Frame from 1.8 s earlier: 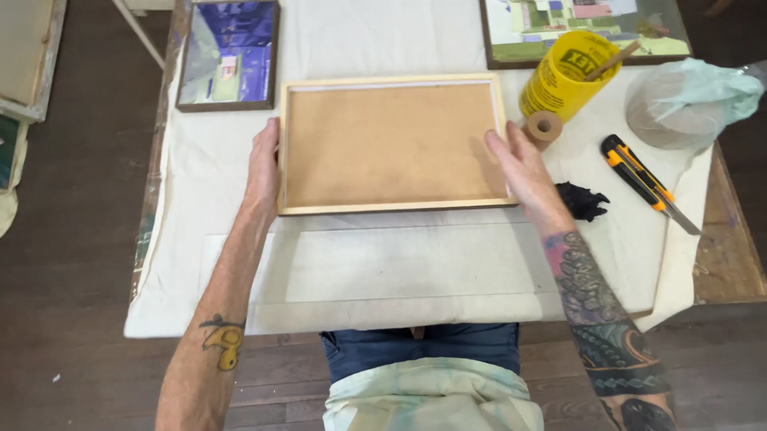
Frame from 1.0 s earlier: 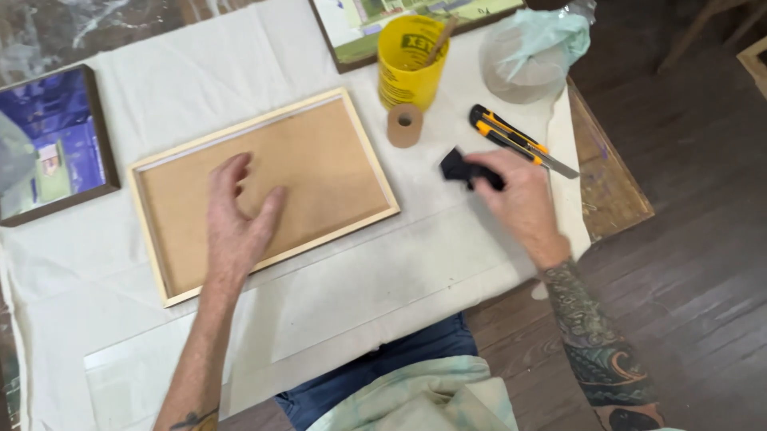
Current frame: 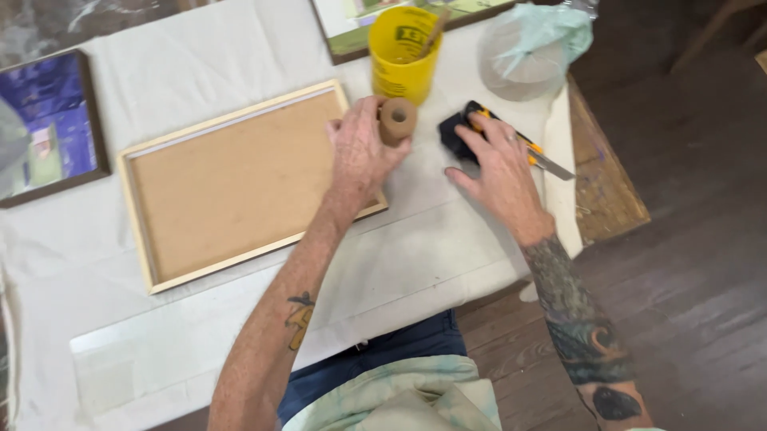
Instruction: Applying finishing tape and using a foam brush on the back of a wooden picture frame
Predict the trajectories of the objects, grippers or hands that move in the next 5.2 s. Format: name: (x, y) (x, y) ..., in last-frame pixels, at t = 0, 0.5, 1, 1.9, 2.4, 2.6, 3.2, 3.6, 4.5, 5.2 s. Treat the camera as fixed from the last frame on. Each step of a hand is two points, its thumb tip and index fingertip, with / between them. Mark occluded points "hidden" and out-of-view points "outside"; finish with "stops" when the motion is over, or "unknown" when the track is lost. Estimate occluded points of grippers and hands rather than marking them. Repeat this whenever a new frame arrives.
roll of brown paper tape: (397, 120) (353, 222) (266, 232) (183, 244) (185, 249) (188, 246) (188, 248) (188, 251) (412, 170) (409, 166)
left hand: (408, 142)/(387, 102) (359, 238)/(353, 211) (159, 277)/(142, 249) (162, 274)/(162, 250) (166, 286)/(160, 285) (165, 287)/(160, 285) (161, 284)/(157, 271) (161, 283)/(157, 273) (170, 295)/(168, 283) (173, 296)/(168, 280)
right hand: (451, 173)/(458, 130) (337, 242)/(361, 195) (276, 260)/(265, 204) (202, 268)/(183, 220) (207, 271)/(188, 227) (211, 268)/(193, 225) (213, 274)/(200, 234) (215, 273)/(199, 235) (433, 193)/(395, 159) (411, 204)/(405, 171)

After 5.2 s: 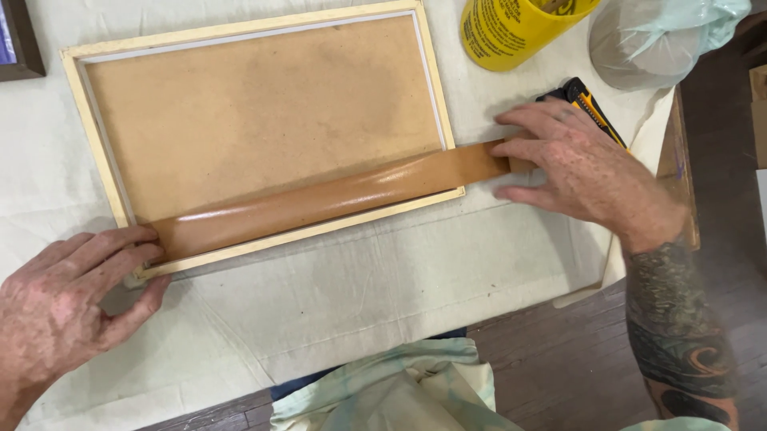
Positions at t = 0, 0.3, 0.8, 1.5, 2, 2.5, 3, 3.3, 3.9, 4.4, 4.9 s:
roll of brown paper tape: (523, 153) (528, 140) hidden hidden hidden hidden hidden hidden (534, 147) (523, 155) (561, 178)
strip of brown paper tape: (312, 207) (301, 207) (330, 200) (295, 206) (300, 205) (303, 205) (312, 202) (334, 193) (451, 149) (485, 241) (519, 261)
left hand: (165, 274)/(156, 250) (158, 270)/(156, 252) (170, 280)/(165, 256) (160, 267)/(157, 248) (164, 267)/(161, 248) (163, 267)/(158, 248) (174, 235)/(163, 236) (211, 210)/(190, 213) (439, 156)/(437, 143) (500, 225)/(494, 201) (541, 214)/(508, 187)
right hand: (500, 197)/(500, 151) (451, 179)/(442, 147) (474, 173)/(466, 145) (453, 180)/(442, 155) (459, 181)/(450, 155) (453, 166)/(450, 152) (453, 178)/(450, 150) (458, 181)/(459, 141) (506, 164)/(525, 132) (525, 124)/(510, 122) (547, 214)/(552, 183)

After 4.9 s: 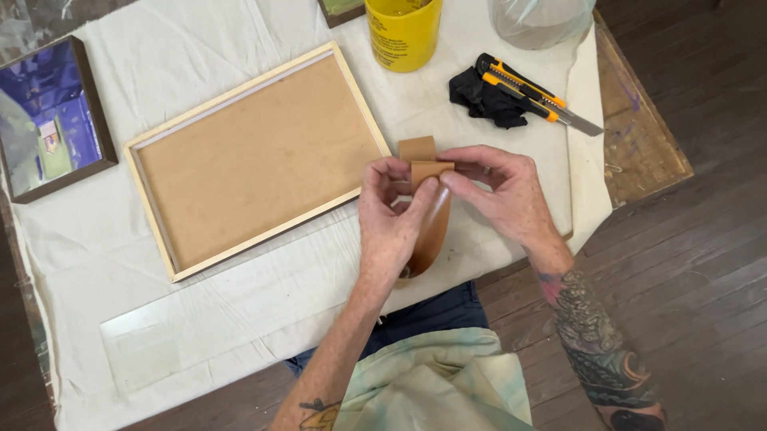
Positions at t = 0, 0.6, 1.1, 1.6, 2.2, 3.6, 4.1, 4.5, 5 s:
strip of brown paper tape: (431, 225) (424, 208) (420, 209) (423, 201) (429, 198) (434, 198) (436, 207) stops
left hand: (435, 181)/(407, 167) (425, 151)/(414, 140) (424, 152)/(416, 143) (420, 148)/(402, 139) (423, 142)/(408, 135) (429, 151)/(406, 139) (438, 156)/(412, 143) (446, 162)/(418, 151) (443, 162)/(417, 151)
right hand: (439, 180)/(441, 155) (443, 146)/(440, 143) (432, 146)/(432, 136) (444, 156)/(447, 139) (446, 145)/(454, 130) (476, 135)/(463, 124) (432, 146)/(429, 137) (439, 151)/(438, 144) (443, 150)/(442, 142)

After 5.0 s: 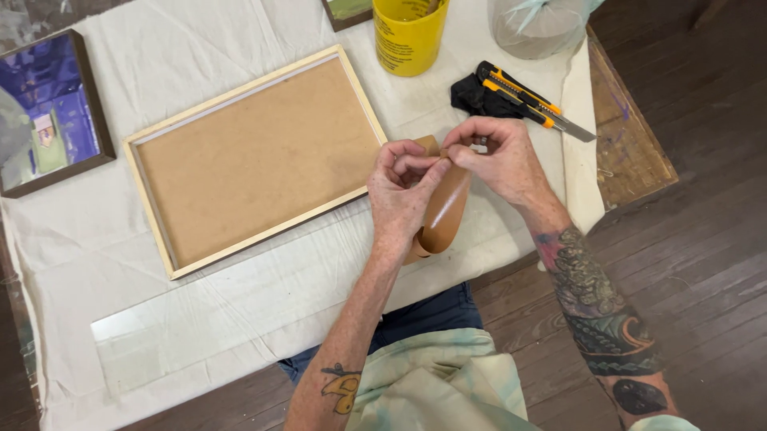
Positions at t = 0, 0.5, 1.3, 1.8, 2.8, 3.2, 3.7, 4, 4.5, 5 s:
strip of brown paper tape: (443, 211) (446, 208) (432, 209) (436, 167) (444, 192) (433, 167) (429, 158) (430, 160) (432, 162) (436, 163)
black and orange utility knife: (530, 101) (530, 101) (530, 101) (530, 101) (530, 101) (526, 96) (721, 121) (609, 129) (537, 108) (526, 108)
left hand: (449, 163)/(423, 152) (451, 160)/(425, 151) (437, 159)/(427, 144) (417, 97)/(431, 75) (453, 178)/(458, 171) (433, 176)/(436, 142) (432, 156)/(438, 139) (432, 160)/(436, 131) (443, 164)/(442, 134) (445, 171)/(438, 134)
right hand: (449, 150)/(449, 143) (446, 149)/(447, 139) (454, 156)/(459, 147) (461, 161)/(461, 155) (463, 161)/(465, 159) (533, 131)/(547, 77) (626, 117)/(658, 100) (566, 135)/(567, 129) (509, 115)/(508, 124) (497, 105)/(491, 117)

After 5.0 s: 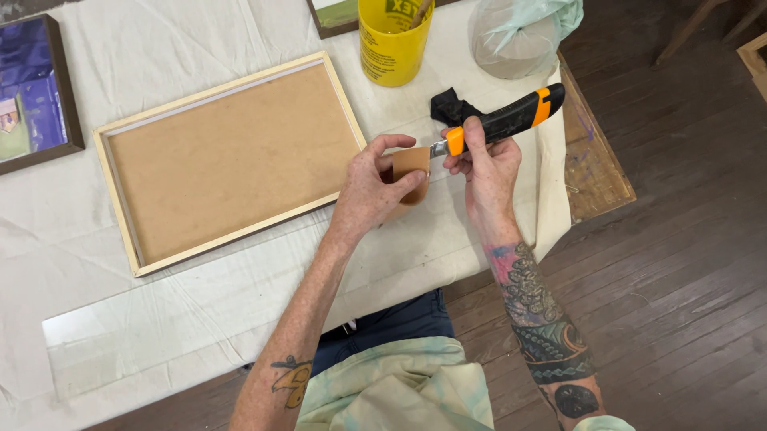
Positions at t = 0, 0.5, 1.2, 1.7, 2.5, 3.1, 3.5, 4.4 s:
strip of brown paper tape: (411, 171) (412, 175) (409, 184) (393, 185) (554, 260) (586, 245) (577, 246) (548, 181)
black and orange utility knife: (497, 123) (493, 126) (604, 87) (535, 84) (478, 90) stops
left hand: (420, 179)/(415, 143) (420, 181)/(413, 141) (421, 182)/(406, 142) (403, 161)/(410, 133) (605, 216)/(622, 209) (616, 212)/(615, 210) (608, 208)/(616, 208) (564, 129)/(555, 114)
right hand: (470, 118)/(464, 129) (464, 123)/(460, 132) (605, 73)/(577, 68) (524, 113)/(534, 94) (559, 242)/(576, 208) (609, 261)/(614, 247) (590, 276)/(591, 266) (576, 249)/(573, 238)

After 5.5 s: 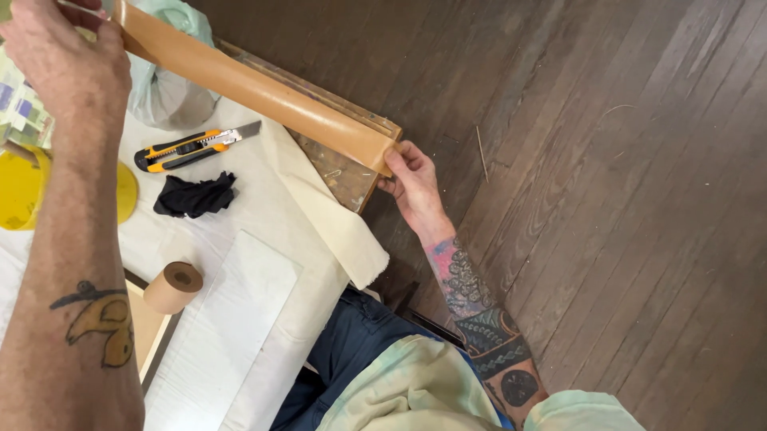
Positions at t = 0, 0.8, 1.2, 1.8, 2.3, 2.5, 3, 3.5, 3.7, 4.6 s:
strip of brown paper tape: (258, 91) (417, 191) (337, 310) (190, 419) stops
yellow plastic cup: (30, 189) (30, 189) (30, 189) (30, 189) (32, 182) (37, 184) (67, 180) (79, 177) (76, 174) (76, 188)
foam brush with wooden handle: (19, 152) (19, 152) (22, 155) (25, 158) (28, 161) (20, 188) (21, 177) (34, 167) (34, 173) (217, 222)
left hand: (99, 31)/(99, 20) (378, 167)/(380, 153) (175, 391)/(155, 379) outside (97, 207)/outside (90, 207)/outside (118, 212)/outside (121, 212)/(5, 194) (119, 209)/outside (178, 231)/(166, 195)
right hand: (387, 153)/(395, 158) (441, 225)/(443, 226) (452, 252)/(464, 244) (189, 350)/(159, 346) outside outside outside outside outside (151, 223)/(184, 218)

